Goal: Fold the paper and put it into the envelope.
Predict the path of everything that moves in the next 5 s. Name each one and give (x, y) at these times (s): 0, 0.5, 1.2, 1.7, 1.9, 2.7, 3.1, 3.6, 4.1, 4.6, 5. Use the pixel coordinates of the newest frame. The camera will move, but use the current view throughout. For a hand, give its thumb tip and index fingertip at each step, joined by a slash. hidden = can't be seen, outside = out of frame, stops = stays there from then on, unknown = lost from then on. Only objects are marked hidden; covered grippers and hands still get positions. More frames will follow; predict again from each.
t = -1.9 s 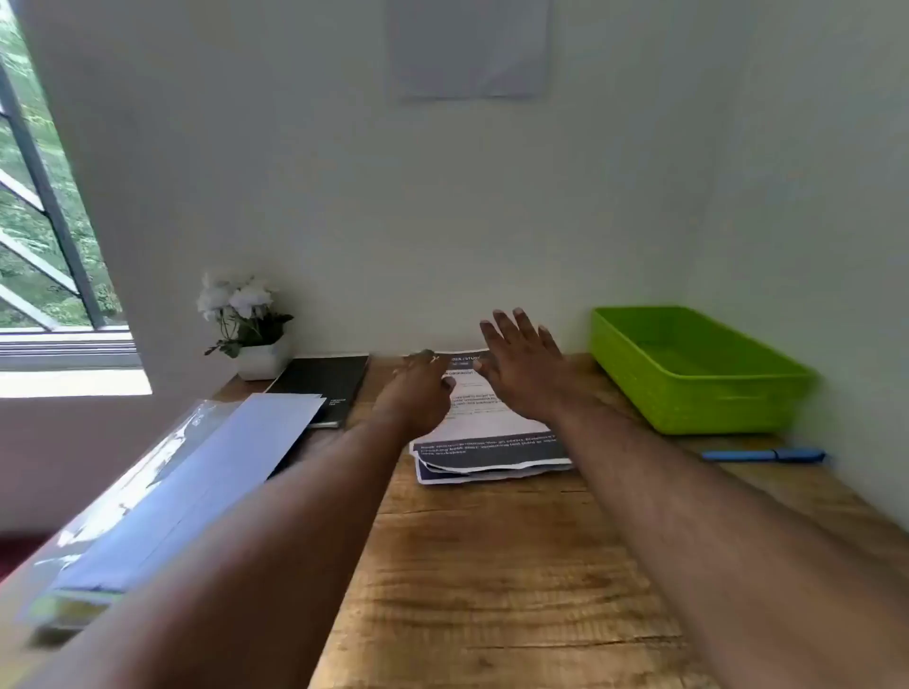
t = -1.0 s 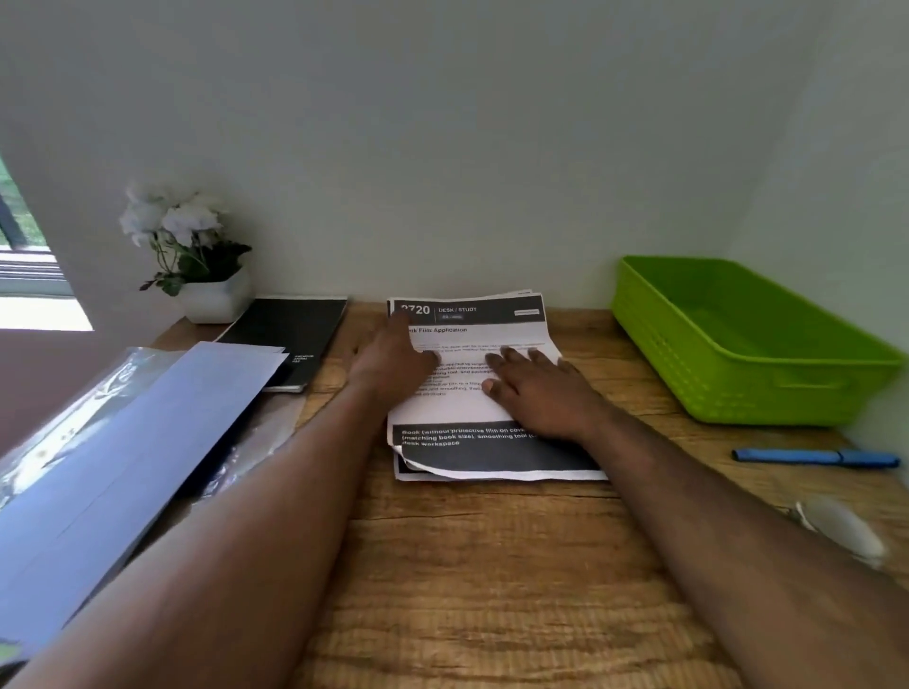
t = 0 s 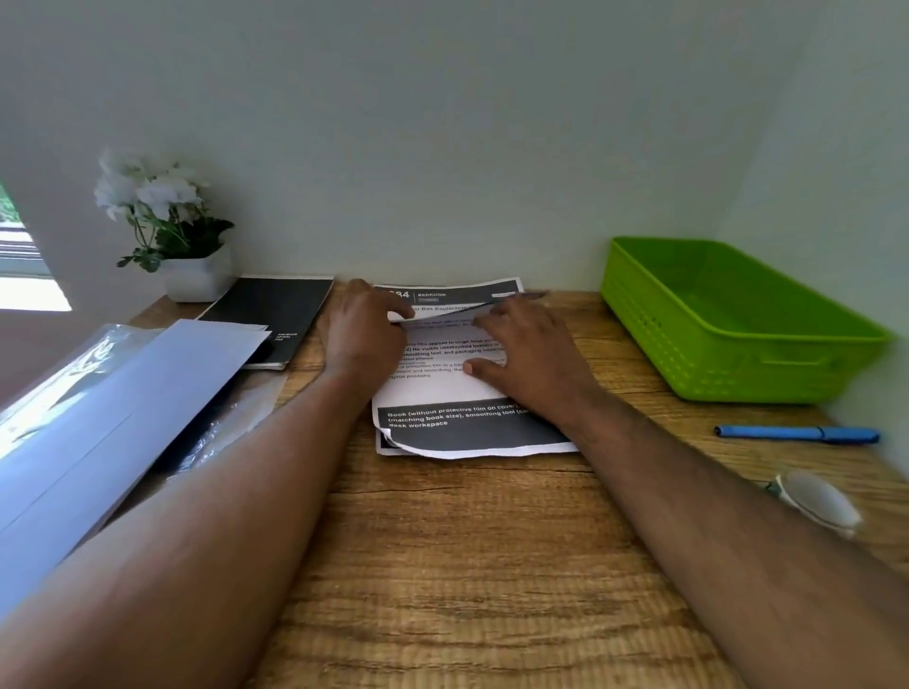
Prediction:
printed paper sheet: (454, 372) (469, 391) (474, 386) (477, 383) (479, 389) (472, 354) (464, 359) (471, 356) (461, 357) (460, 348) (463, 337)
left hand: (391, 325)/(408, 304) (455, 338)/(446, 323) (445, 340)/(427, 315) (420, 334)/(426, 280) (419, 335)/(432, 276) (434, 327)/(424, 340) (450, 336)/(446, 311) (439, 334)/(428, 311) (400, 336)/(419, 315) (396, 308)/(439, 267) (408, 328)/(431, 318)
right hand: (467, 363)/(473, 317) (477, 352)/(472, 338) (500, 329)/(490, 310) (506, 327)/(492, 307) (492, 334)/(485, 310) (499, 345)/(489, 345) (467, 331)/(458, 317) (505, 329)/(495, 313) (484, 342)/(499, 319) (480, 323)/(489, 289) (495, 318)/(491, 318)

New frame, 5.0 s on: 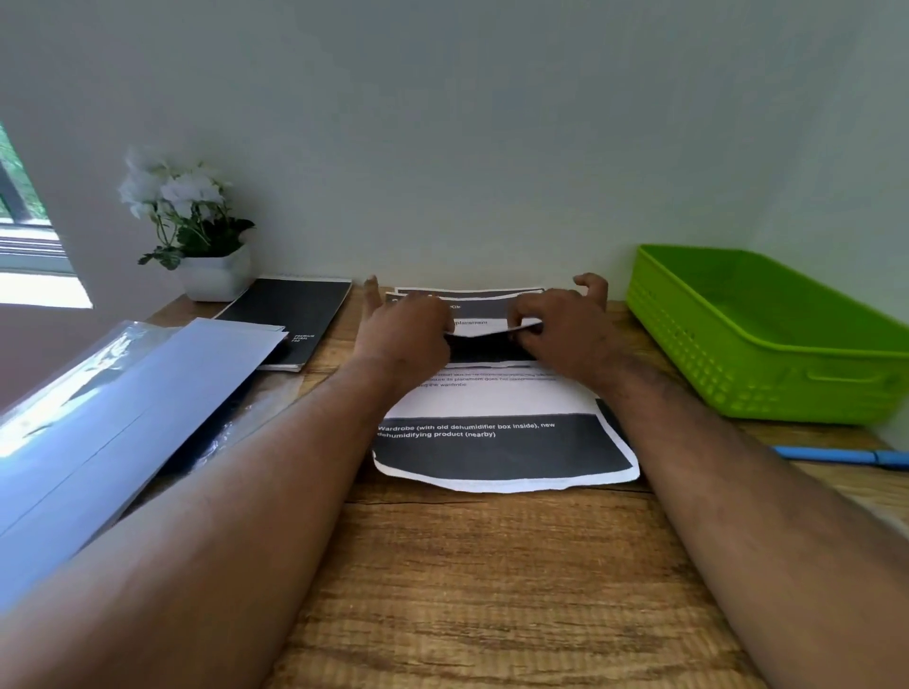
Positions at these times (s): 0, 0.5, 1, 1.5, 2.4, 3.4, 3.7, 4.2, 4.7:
printed paper sheet: (486, 342) (484, 349) (466, 348) (481, 345) (436, 346) (458, 334) stops
white envelope: (121, 433) (121, 433) (121, 433) (121, 433) (68, 470) (351, 221) (430, 248) (309, 204) (336, 278)
left hand: (428, 332)/(451, 322) (468, 344)/(466, 317) (466, 340)/(467, 315) (458, 341)/(436, 311) (304, 321)/(298, 302) (483, 259)/(510, 202) (446, 338)/(431, 204) (340, 196)/(399, 243) (335, 234)/(417, 271)
right hand: (518, 324)/(514, 324) (500, 345)/(506, 350) (471, 346)/(456, 350) (551, 342)/(543, 334) (469, 328)/(466, 308) (500, 242)/(512, 242) (535, 237)/(541, 243) (403, 321)/(411, 275) (420, 317)/(399, 295)

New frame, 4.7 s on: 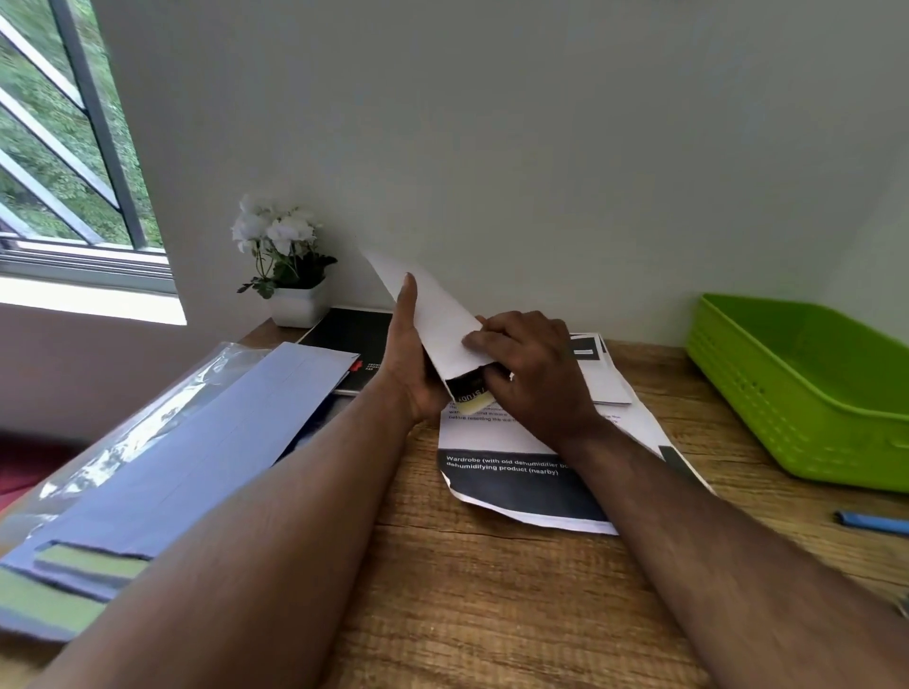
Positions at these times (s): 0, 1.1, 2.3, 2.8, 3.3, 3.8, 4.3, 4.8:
printed paper sheet: (599, 382) (518, 378) (549, 385) (537, 402) (531, 363) (516, 363) (513, 364) hidden
white envelope: (438, 324) (412, 316) (388, 299) (410, 307) (406, 302) (408, 301) (409, 295) (432, 297)
left hand: (418, 276)/(489, 313) (405, 280)/(456, 308) (386, 279)/(433, 292) (454, 319)/(469, 311) (456, 326)/(464, 311) (462, 327)/(464, 310) (466, 327)/(462, 311) (485, 332)/(491, 323)
right hand: (490, 356)/(472, 335) (522, 367)/(536, 352) (572, 379)/(564, 378) (516, 332)/(515, 336) (546, 361)/(555, 327) (528, 352)/(539, 323) (524, 351)/(539, 316) (528, 347)/(528, 310)

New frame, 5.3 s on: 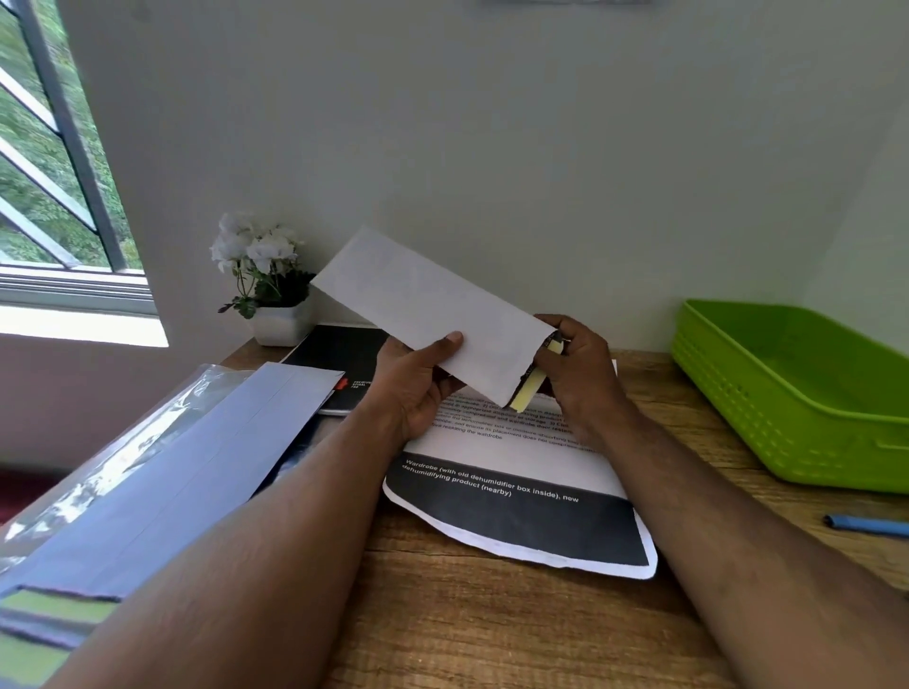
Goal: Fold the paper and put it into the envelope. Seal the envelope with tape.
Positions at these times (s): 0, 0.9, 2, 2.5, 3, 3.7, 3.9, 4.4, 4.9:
white envelope: (433, 313) (442, 395) (447, 402) (448, 400) (453, 394) (443, 358) (567, 264) (533, 278) (547, 375)
left hand: (461, 338)/(446, 320) (533, 413)/(534, 373) (536, 416)/(534, 381) (536, 413)/(534, 381) (544, 423)/(546, 414) (548, 337)/(560, 332) (536, 246)/(545, 241) (458, 236)/(461, 221) (438, 368)/(425, 338)
right hand: (526, 352)/(527, 321) (553, 380)/(566, 359) (541, 405)/(545, 392) (554, 424)/(548, 382) (558, 428)/(555, 384) (567, 365)/(564, 353) (595, 332)/(594, 322) (597, 332)/(612, 318) (623, 369)/(661, 323)

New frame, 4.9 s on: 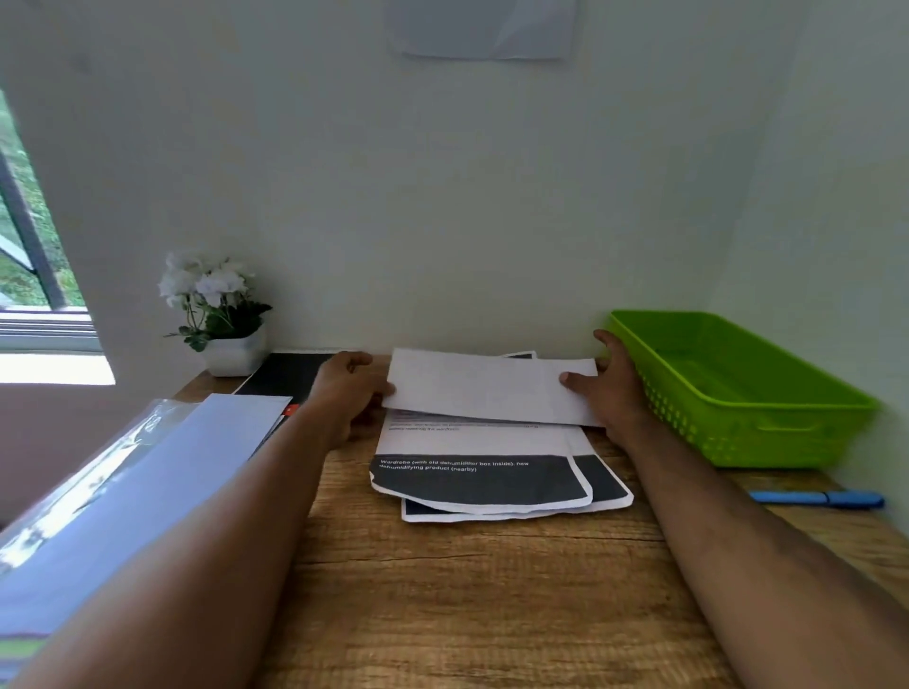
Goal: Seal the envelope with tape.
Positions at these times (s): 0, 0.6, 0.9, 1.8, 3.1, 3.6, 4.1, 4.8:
white envelope: (491, 388) (473, 406) (468, 406) (467, 415) stops
patterned tape roll: hidden hidden hidden (650, 441) (469, 386) (465, 394) stops
left hand: (390, 388)/(376, 361) (386, 405)/(402, 387) (385, 410)/(401, 390) (553, 410)/(540, 353) (476, 413)/(453, 320) (475, 410)/(447, 305) (471, 406)/(455, 308) (476, 417)/(476, 356)
right hand: (559, 378)/(590, 334) (540, 392)/(540, 391) (535, 403)/(540, 383) (638, 466)/(619, 406) (475, 406)/(467, 348) (473, 395)/(472, 372) (480, 384)/(477, 376) (487, 375)/(485, 374)

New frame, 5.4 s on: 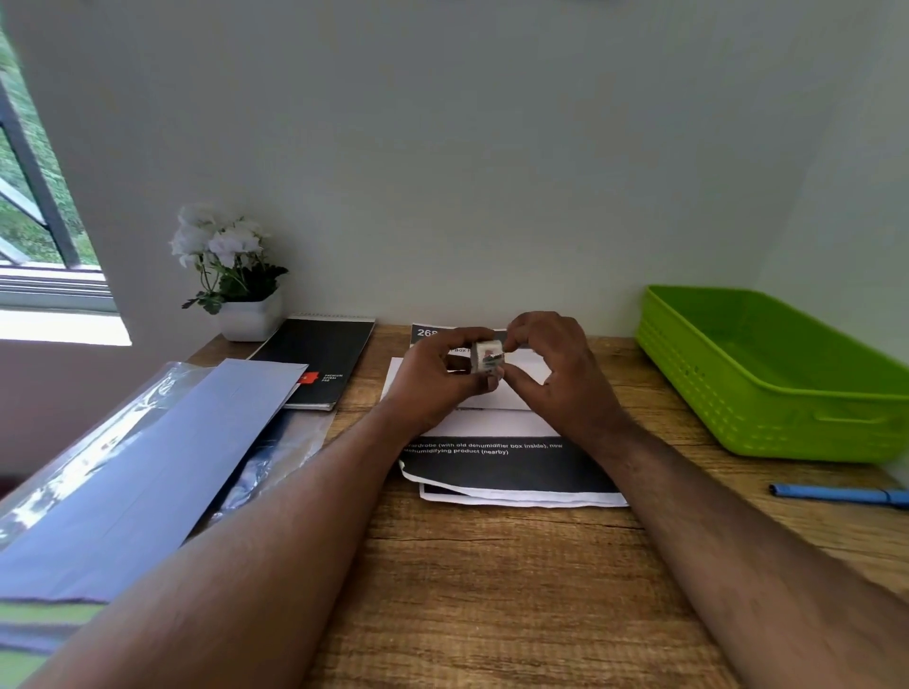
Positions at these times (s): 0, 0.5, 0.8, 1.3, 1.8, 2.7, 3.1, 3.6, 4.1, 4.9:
white envelope: (494, 392) (494, 392) (494, 392) (494, 392) (494, 392) (494, 392) (491, 399) (489, 413) stops
patterned tape roll: (486, 357) (459, 341) (385, 341) (376, 357) stops
small teal piece of tape: hidden (500, 350) (509, 360) (515, 367) (514, 356) (553, 325) (589, 370) (593, 389) (592, 404) (587, 398)
left hand: (498, 380)/(493, 336) (462, 366)/(465, 313) (384, 344)/(387, 317) (525, 374)/(519, 323) (504, 357)/(498, 311) (541, 351)/(536, 328) (569, 416)/(555, 397) (583, 425)/(568, 394) (580, 422)/(588, 384) (580, 424)/(596, 400)
right hand: (503, 364)/(505, 347) (506, 351)/(515, 347) (507, 364)/(517, 348) (508, 369)/(516, 326) (525, 349)/(540, 308) (561, 332)/(567, 320) (598, 365)/(590, 354) (594, 385)/(592, 359) (592, 396)/(598, 360) (594, 402)/(596, 370)

